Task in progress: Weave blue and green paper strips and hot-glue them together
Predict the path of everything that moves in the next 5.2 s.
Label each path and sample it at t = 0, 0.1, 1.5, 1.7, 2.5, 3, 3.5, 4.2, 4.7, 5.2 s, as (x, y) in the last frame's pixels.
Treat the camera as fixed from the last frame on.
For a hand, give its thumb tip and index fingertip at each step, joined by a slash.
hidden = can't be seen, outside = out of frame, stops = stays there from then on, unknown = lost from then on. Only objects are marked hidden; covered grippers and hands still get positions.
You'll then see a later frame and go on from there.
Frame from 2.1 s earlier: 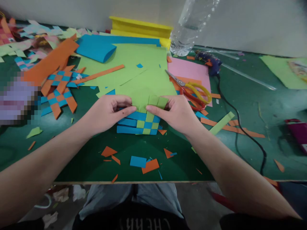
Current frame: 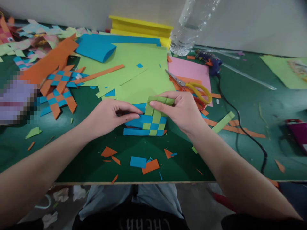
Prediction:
blue and green woven paper piece: (150, 120) (150, 120) (151, 117) (151, 116) (150, 113) (150, 113) (138, 109) (134, 100) (134, 102) (137, 104)
left hand: (140, 116)/(142, 115) (139, 116)/(142, 115) (141, 121)/(140, 100) (143, 122)/(142, 101) (139, 117)/(132, 117) (140, 119)/(133, 117) (131, 97)/(129, 90) (142, 114)/(138, 108) (141, 118)/(135, 113) (138, 118)/(133, 115)
right hand: (147, 105)/(148, 102) (147, 105)/(149, 102) (152, 97)/(154, 97) (153, 97)/(154, 97) (155, 94)/(157, 95) (155, 94)/(156, 95) (145, 105)/(155, 102) (146, 107)/(147, 98) (142, 110)/(150, 106) (142, 112)/(146, 105)

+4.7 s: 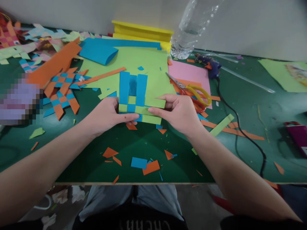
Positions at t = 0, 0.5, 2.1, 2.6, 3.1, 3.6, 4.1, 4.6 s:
blue and green woven paper piece: (136, 104) (138, 106) (134, 120) (136, 118) (140, 111) (140, 109) (141, 109) (138, 112)
right hand: (144, 112)/(151, 107) (144, 114)/(147, 107) (141, 124)/(144, 125) (142, 123)/(147, 127) (145, 117)/(143, 118) (147, 114)/(144, 114) (147, 114)/(144, 114) (145, 118)/(143, 118)

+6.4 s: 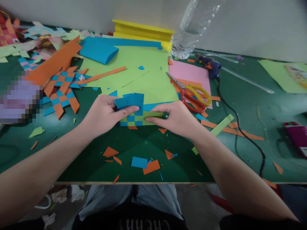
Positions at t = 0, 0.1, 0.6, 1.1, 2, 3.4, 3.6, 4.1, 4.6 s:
blue and green woven paper piece: (136, 112) (136, 112) (133, 109) (130, 104) (131, 106) (138, 130) (138, 130) (142, 130) (144, 129)
left hand: (138, 109)/(121, 119) (139, 109)/(124, 118) (135, 104)/(124, 113) (131, 98)/(117, 108) (132, 100)/(117, 109) (144, 127)/(131, 131) (145, 127)/(130, 131) (149, 127)/(135, 130) (146, 124)/(136, 130)
right hand: (145, 119)/(149, 121) (145, 119)/(149, 121) (145, 117)/(147, 115) (143, 118)/(149, 121) (147, 118)/(149, 123) (143, 118)/(146, 121) (142, 120)/(141, 110) (142, 116)/(143, 116) (145, 112)/(146, 113)

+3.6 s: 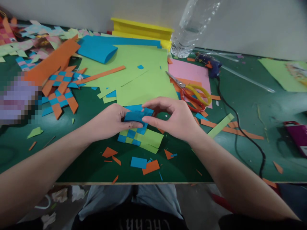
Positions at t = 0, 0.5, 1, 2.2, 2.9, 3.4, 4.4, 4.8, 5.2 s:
blue and green woven paper piece: (137, 130) (141, 130) (143, 129) (143, 130) (143, 135) (142, 135) (143, 131) (143, 125) (143, 125)
left hand: (144, 127)/(129, 131) (148, 127)/(134, 130) (145, 124)/(135, 130) (144, 124)/(135, 130) (148, 130)/(121, 127) (146, 128)/(121, 126) (144, 123)/(121, 124) (144, 119)/(125, 126) (144, 119)/(129, 126)
right hand: (141, 120)/(140, 110) (142, 116)/(142, 115) (144, 111)/(146, 113) (146, 111)/(149, 113) (141, 116)/(141, 117) (143, 113)/(142, 115) (144, 111)/(143, 102) (145, 110)/(147, 113) (145, 110)/(147, 113)

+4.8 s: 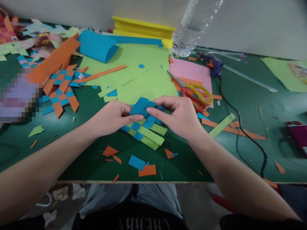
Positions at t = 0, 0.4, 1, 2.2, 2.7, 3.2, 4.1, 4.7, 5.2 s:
blue and green woven paper piece: (144, 124) (144, 124) (143, 119) (134, 106) (132, 107) (133, 106) (130, 104) (129, 102) (128, 102)
left hand: (144, 118)/(126, 125) (144, 118)/(129, 126) (141, 113)/(126, 122) (139, 103)/(134, 104) (138, 101)/(134, 103) (138, 101)/(134, 103) (134, 98)/(129, 101) (132, 96)/(126, 100) (132, 94)/(127, 97)
right hand: (146, 109)/(148, 112) (146, 109)/(147, 112) (145, 110)/(150, 113) (143, 112)/(162, 118) (144, 111)/(148, 113) (145, 110)/(152, 114) (144, 112)/(165, 118) (145, 110)/(159, 116) (145, 118)/(155, 122)

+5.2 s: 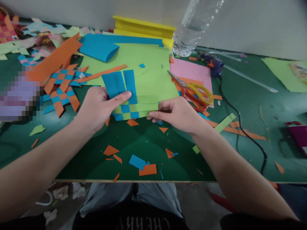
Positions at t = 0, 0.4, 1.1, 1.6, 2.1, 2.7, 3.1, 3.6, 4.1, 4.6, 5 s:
blue and green woven paper piece: (129, 102) (128, 100) (129, 108) (137, 105) (143, 102) (144, 102) (152, 99) (153, 90) (147, 113) (144, 125) (143, 125)
left hand: (132, 93)/(128, 97) (131, 93)/(124, 98) (141, 96)/(136, 98) (131, 89)/(134, 93) (129, 97)/(127, 78) (140, 107)/(142, 104) (138, 104)/(131, 92) (139, 123)/(128, 116) (126, 104)/(122, 102) (133, 107)/(132, 103) (140, 129)/(141, 111)
right hand: (146, 117)/(156, 121) (150, 113)/(153, 118) (142, 122)/(134, 120) (150, 115)/(144, 114) (153, 109)/(147, 112) (154, 106)/(147, 106) (157, 101)/(154, 100) (165, 91)/(165, 85) (156, 107)/(156, 105) (150, 110)/(153, 104) (146, 136)/(143, 116)

